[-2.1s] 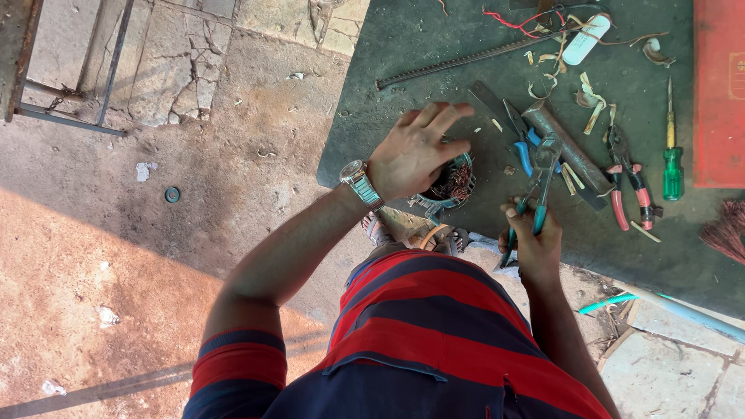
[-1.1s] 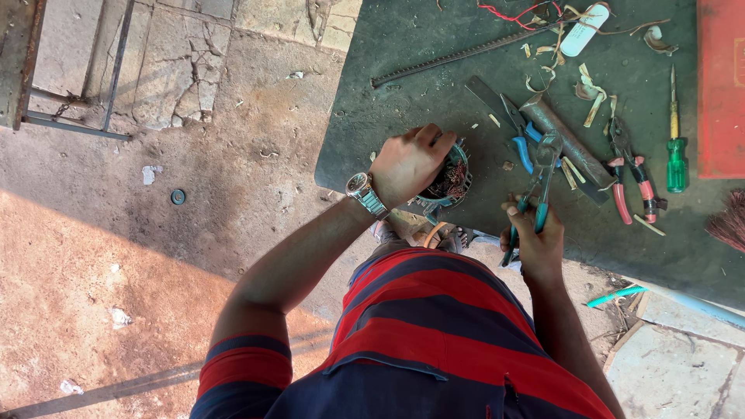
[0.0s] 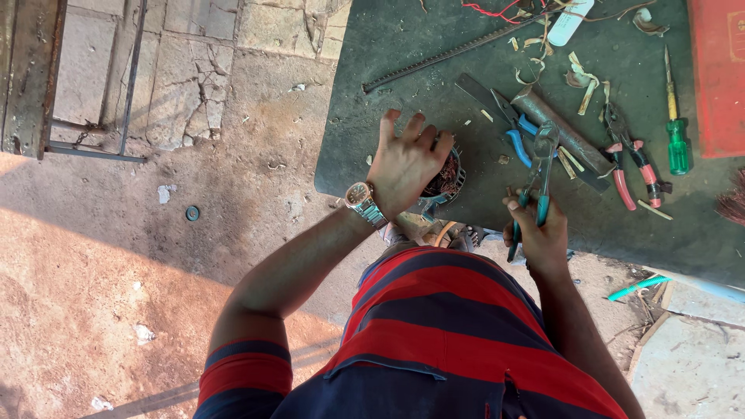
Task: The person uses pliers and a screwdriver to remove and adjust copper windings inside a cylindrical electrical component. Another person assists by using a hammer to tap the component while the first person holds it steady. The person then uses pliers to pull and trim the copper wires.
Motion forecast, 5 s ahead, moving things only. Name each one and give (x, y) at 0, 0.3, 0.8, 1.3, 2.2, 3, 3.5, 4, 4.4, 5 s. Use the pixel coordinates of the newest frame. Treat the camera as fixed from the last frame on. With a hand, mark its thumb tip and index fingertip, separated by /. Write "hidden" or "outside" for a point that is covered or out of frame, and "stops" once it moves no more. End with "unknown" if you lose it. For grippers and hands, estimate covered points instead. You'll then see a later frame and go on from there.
finned motor housing with copper windings: (435, 173) (436, 174) (432, 176) (426, 170) (426, 170) (427, 170) (429, 172) (427, 171) (427, 171) (455, 163)
large teal-handled pliers: (538, 180) (535, 184) (535, 185) (583, 179) (567, 179) (522, 161) (522, 170) stops
left hand: (430, 153)/(441, 134) (427, 149)/(431, 140) (432, 150)/(435, 147) (534, 240)/(530, 199) (539, 217)/(519, 223) (419, 180)/(385, 135) (406, 167)/(397, 158) (413, 194)/(392, 131) (401, 207)/(386, 159) (393, 161)/(377, 124)
right hand: (513, 203)/(516, 195) (511, 206)/(515, 195) (526, 196)/(511, 192) (542, 209)/(530, 196) (566, 204)/(551, 196) (522, 193)/(530, 157) (442, 218)/(469, 134) (433, 230)/(467, 132) (430, 214)/(440, 130) (449, 197)/(449, 133)

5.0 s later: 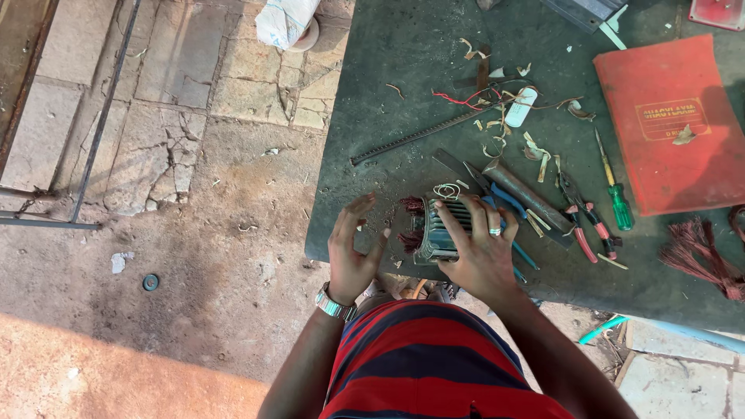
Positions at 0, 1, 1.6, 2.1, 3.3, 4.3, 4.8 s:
finned motor housing with copper windings: (442, 228) (403, 214) (403, 203) (420, 191) (419, 190) (421, 202) (423, 204)
left hand: (388, 230)/(374, 197) (375, 205)/(384, 180) (379, 195)/(393, 168) (423, 187)/(412, 157) (395, 179)/(398, 160) (411, 195)/(412, 175) (416, 200)/(413, 178)
right hand: (439, 259)/(438, 203) (418, 223)/(428, 177) (441, 210)/(430, 179) (417, 245)/(421, 208) (439, 201)/(437, 179) (431, 242)/(431, 217) (439, 235)/(423, 225)

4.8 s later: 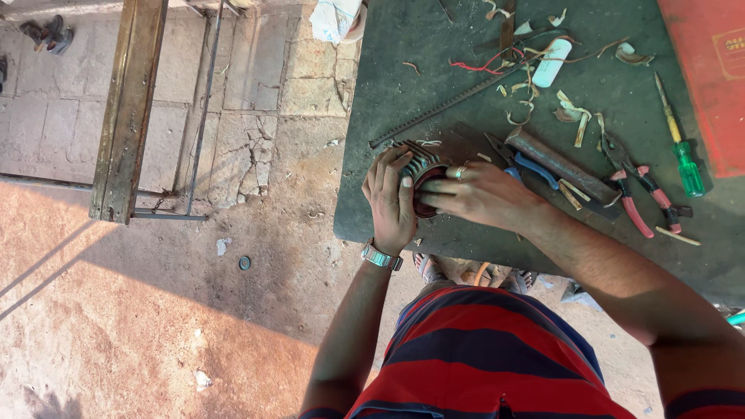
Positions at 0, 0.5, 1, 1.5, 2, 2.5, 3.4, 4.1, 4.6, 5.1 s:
finned motor housing with copper windings: (421, 180) (425, 177) (433, 181) (449, 166) (439, 152) (430, 156) (427, 161) (429, 175) stops
left hand: (408, 176)/(409, 155) (413, 168)/(414, 147) (429, 178)/(428, 157) (436, 141)/(441, 132) (418, 120)/(427, 118) (409, 127)/(415, 121) (414, 136)/(416, 126) (410, 153)/(420, 144) (401, 154)/(415, 146) (421, 164)/(415, 149)
right hand: (444, 211)/(426, 202) (442, 206)/(431, 189) (458, 152)/(470, 148) (521, 172)/(526, 158) (448, 179)/(442, 125) (441, 156)/(428, 122) (428, 179)/(430, 166) (424, 214)/(428, 192) (424, 217)/(423, 192) (419, 207)/(428, 194)

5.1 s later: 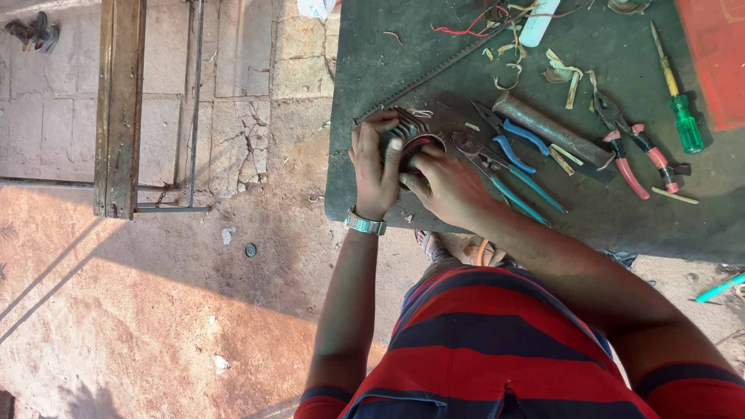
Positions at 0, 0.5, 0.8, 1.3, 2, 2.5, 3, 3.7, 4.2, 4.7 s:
finned motor housing with copper windings: (412, 149) (423, 149) (419, 148) (408, 157) (406, 159) (408, 137) (401, 137) (395, 183) (390, 185) (347, 187)
left hand: (401, 138)/(395, 122) (433, 143)/(414, 125) (429, 141)/(411, 121) (414, 167)/(404, 140) (426, 176)/(416, 142) (398, 116)/(394, 101) (409, 149)/(389, 100) (420, 205)/(391, 186) (404, 222)/(351, 197) (335, 195)/(333, 193)
right hand: (404, 182)/(413, 169) (426, 182)/(438, 173) (423, 180)/(432, 172) (416, 202)/(418, 187) (422, 201)/(418, 187) (481, 155)/(472, 139) (488, 196)/(491, 168) (503, 167)/(490, 146) (401, 160)/(397, 151) (341, 159)/(334, 156)

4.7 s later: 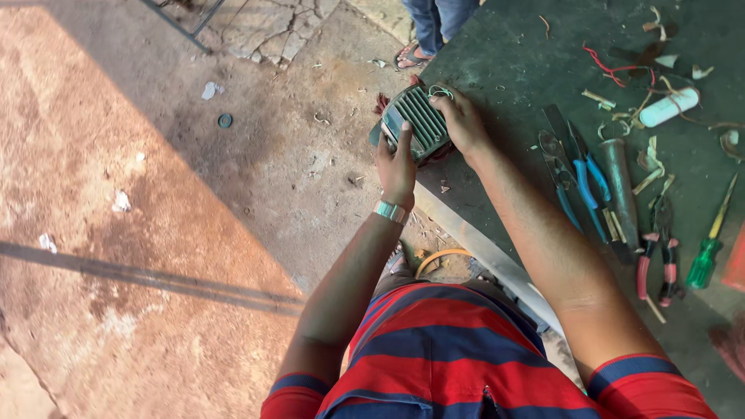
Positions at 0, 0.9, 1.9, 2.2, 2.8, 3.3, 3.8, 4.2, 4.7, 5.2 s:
left hand: (407, 121)/(394, 119) (386, 91)/(375, 131) (386, 96)/(377, 134) (377, 103)/(377, 132) (378, 99)/(386, 129) (377, 103)/(389, 131) (377, 103)/(384, 130) (379, 104)/(373, 136) (379, 104)/(363, 141) (381, 102)/(383, 136)
right hand: (435, 94)/(426, 87) (438, 148)/(442, 95) (416, 69)/(419, 88) (422, 68)/(423, 89) (437, 70)/(434, 95) (439, 73)/(432, 101) (439, 72)/(433, 100) (437, 68)/(436, 97) (440, 75)/(434, 97) (437, 71)/(437, 88)

